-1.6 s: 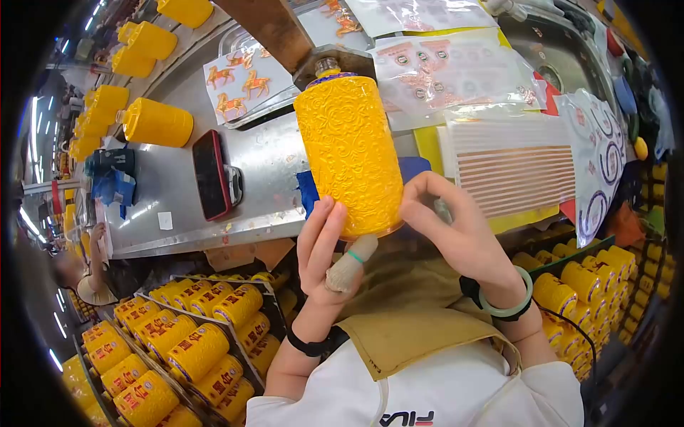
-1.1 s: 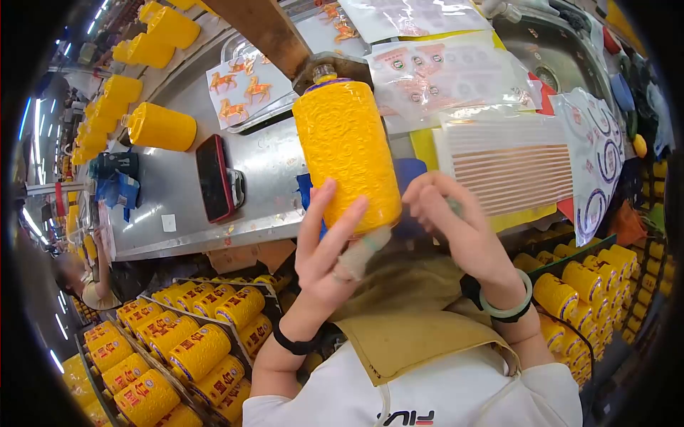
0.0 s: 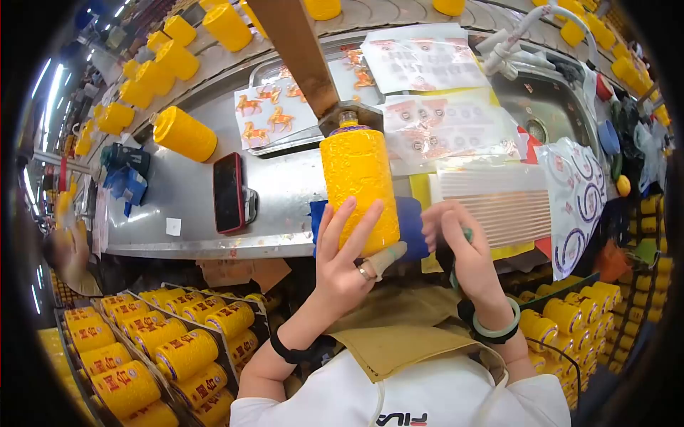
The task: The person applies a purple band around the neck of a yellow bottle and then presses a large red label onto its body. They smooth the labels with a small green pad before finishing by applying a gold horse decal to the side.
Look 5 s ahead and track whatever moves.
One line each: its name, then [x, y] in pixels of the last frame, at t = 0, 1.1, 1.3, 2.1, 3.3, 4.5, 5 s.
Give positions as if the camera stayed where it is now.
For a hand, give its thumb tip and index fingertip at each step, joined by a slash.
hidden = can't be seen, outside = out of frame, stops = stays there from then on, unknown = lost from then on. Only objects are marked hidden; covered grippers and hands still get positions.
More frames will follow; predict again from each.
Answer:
left hand: [384, 248]/[394, 244] [324, 191]/[317, 162] [325, 187]/[318, 159] [323, 179]/[318, 152] [324, 179]/[319, 156] [328, 179]/[317, 152] [330, 178]/[316, 152]
right hand: [446, 212]/[423, 219] [368, 88]/[362, 83] [360, 87]/[351, 82] [464, 124]/[454, 113] [497, 141]/[486, 126] [432, 90]/[434, 87] [388, 92]/[390, 89]

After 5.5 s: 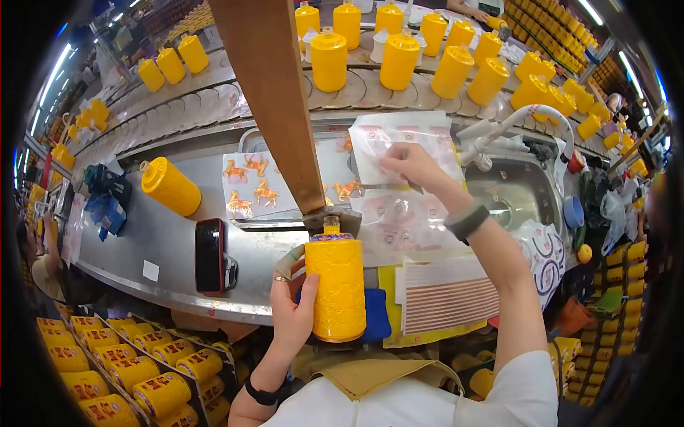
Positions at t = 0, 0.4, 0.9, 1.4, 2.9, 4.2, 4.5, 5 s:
small green squeegee pad: hidden hidden hidden hidden hidden hidden [387, 266] [388, 229]
translucent white cover sheet: [406, 147] [433, 148] [445, 124] [578, 258] hidden hidden hidden hidden
large red Chinese-character label: hidden hidden [439, 157] [439, 157] [439, 157] [414, 225] [354, 291] [341, 277]
left hand: [312, 276]/[300, 249] [314, 276]/[302, 250] [313, 275]/[302, 249] [304, 269]/[303, 247] [309, 275]/[301, 247] [333, 283]/[306, 239] [314, 270]/[304, 239] [343, 302]/[315, 243]
right hand: [381, 162]/[386, 167] [461, 168]/[470, 162] [454, 149]/[460, 142] [583, 282]/[587, 272] [455, 165]/[458, 173] [434, 207]/[429, 201] [361, 273]/[343, 266] [356, 230]/[360, 224]

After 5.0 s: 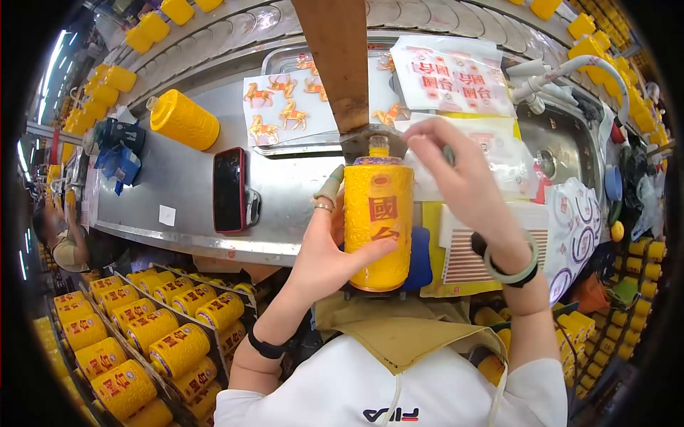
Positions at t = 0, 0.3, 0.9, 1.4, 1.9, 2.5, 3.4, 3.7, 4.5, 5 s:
small green squeegee pad: [448, 156] [429, 173] [430, 198] [434, 209] [434, 209] [436, 210] [438, 205] [444, 154] [437, 180] [432, 196]
left hand: [387, 244]/[355, 169] [386, 247]/[353, 170] [369, 216]/[342, 164] [371, 206]/[349, 164] [370, 205]/[349, 166] [369, 204]/[349, 164] [370, 204]/[347, 163] [380, 216]/[348, 161] [384, 216]/[350, 161] [358, 218]/[341, 177]
right hand: [410, 153]/[413, 148] [383, 176]/[401, 165] [435, 162]/[415, 148] [390, 206]/[406, 166] [395, 204]/[406, 166] [392, 206]/[405, 166] [400, 203]/[408, 165] [445, 167]/[444, 132] [404, 141]/[384, 122] [423, 198]/[419, 166]

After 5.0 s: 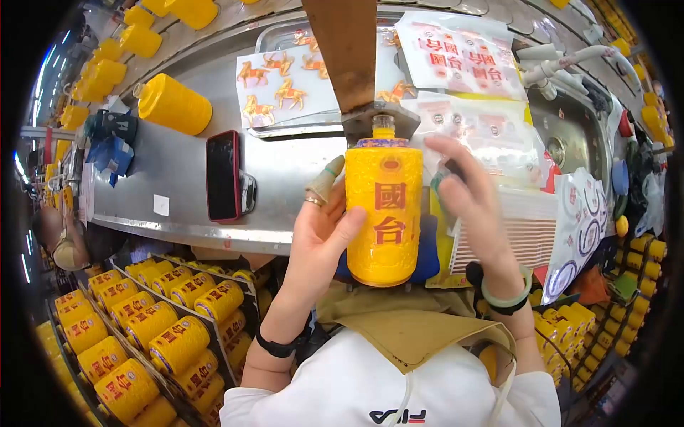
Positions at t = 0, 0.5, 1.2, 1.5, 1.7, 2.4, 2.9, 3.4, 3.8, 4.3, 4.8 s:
small green squeegee pad: [445, 184] [438, 210] [408, 249] [396, 283] [455, 210] [445, 210] [426, 228] [407, 245] [392, 257] [452, 198] [436, 213]
large red Chinese-character label: [390, 204] [389, 203] [389, 203] [386, 203] [384, 203] [385, 204] [387, 203] [387, 192] [386, 202] [388, 204] [375, 204]
left hand: [362, 208]/[342, 161] [380, 229]/[347, 162] [338, 203]/[340, 164] [354, 211]/[342, 164] [374, 223]/[350, 165] [378, 222]/[351, 164] [283, 201]/[316, 164] [281, 198]/[322, 164] [300, 213]/[332, 167] [426, 298]/[395, 217] [404, 278]/[418, 242]
right hand: [435, 186]/[430, 149] [399, 228]/[413, 168] [419, 285]/[404, 276] [419, 299]/[405, 293] [460, 213]/[478, 179] [452, 211]/[461, 181] [383, 312]/[362, 301] [390, 243]/[381, 228] [417, 255]/[409, 247] [458, 194]/[462, 174] [451, 213]/[450, 204]

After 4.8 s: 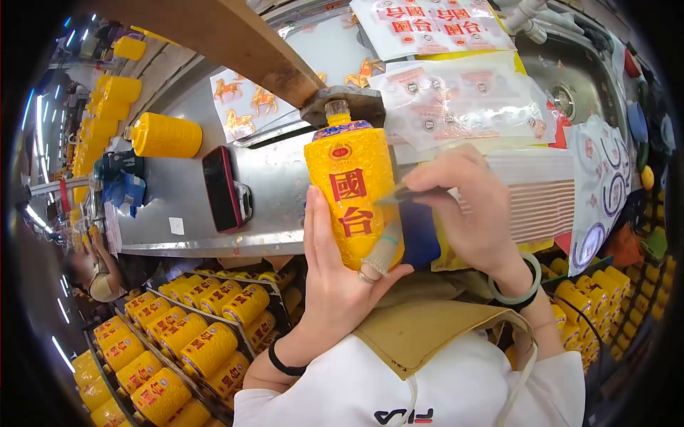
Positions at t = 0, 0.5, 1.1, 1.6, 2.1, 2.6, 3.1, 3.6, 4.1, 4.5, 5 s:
yellow embossed bottle with purple neck band: [354, 199] [355, 202] [354, 205] [342, 206] [348, 195] [338, 205] [343, 205] [347, 210] [354, 205] stops
small green squeegee pad: [404, 195] [404, 232] [400, 169] [391, 97] [427, 147] [338, 182] [345, 252] [439, 167] [498, 184] [512, 120] [541, 85]
large red Chinese-character label: [348, 193] [355, 192] [359, 194] [349, 195] [353, 185] [347, 209] [348, 186] stops
left hand: [395, 267]/[396, 228] [377, 256]/[317, 194] [383, 258]/[305, 200] [371, 289]/[307, 193] [406, 268]/[375, 178] [331, 220]/[302, 172] [276, 226]/[285, 183] [393, 292]/[332, 216] [388, 271]/[377, 220] [363, 261]/[330, 206] [356, 259]/[332, 206]
right hand: [425, 191]/[416, 183] [433, 239]/[422, 234] [336, 168]/[300, 152] [396, 89]/[388, 47] [432, 128]/[430, 101] [351, 172]/[323, 145] [353, 252]/[323, 233] [446, 162]/[449, 136] [480, 177]/[474, 152] [518, 122]/[498, 100] [527, 87]/[529, 78]

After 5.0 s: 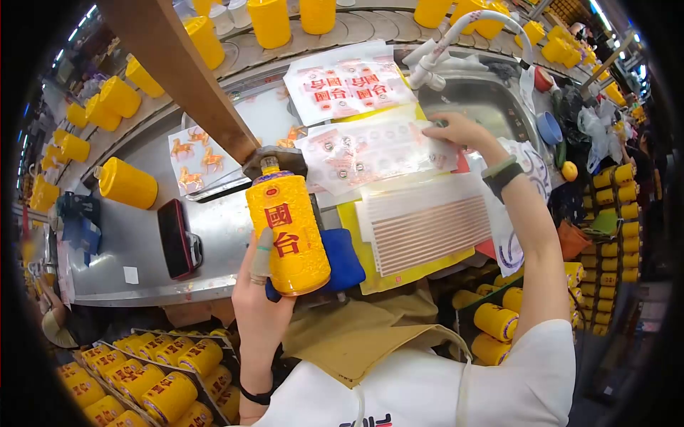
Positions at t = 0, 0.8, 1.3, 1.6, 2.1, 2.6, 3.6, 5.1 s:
small green squeegee pad: [440, 125] [336, 298] [340, 230] [336, 245] [332, 244] [332, 245] [332, 244] [337, 246]
left hand: [293, 283]/[268, 231] [314, 319]/[250, 239] [297, 281]/[256, 232] [297, 281]/[256, 234] [283, 288]/[256, 233] [283, 287]/[256, 231] [285, 285]/[254, 228] [304, 285]/[261, 232]
right hand: [427, 129]/[430, 122] [342, 285]/[314, 286] [315, 235]/[318, 217] [298, 259]/[319, 244] [293, 258]/[316, 243] [293, 259]/[318, 245] [293, 255]/[317, 244] [299, 258]/[317, 242]

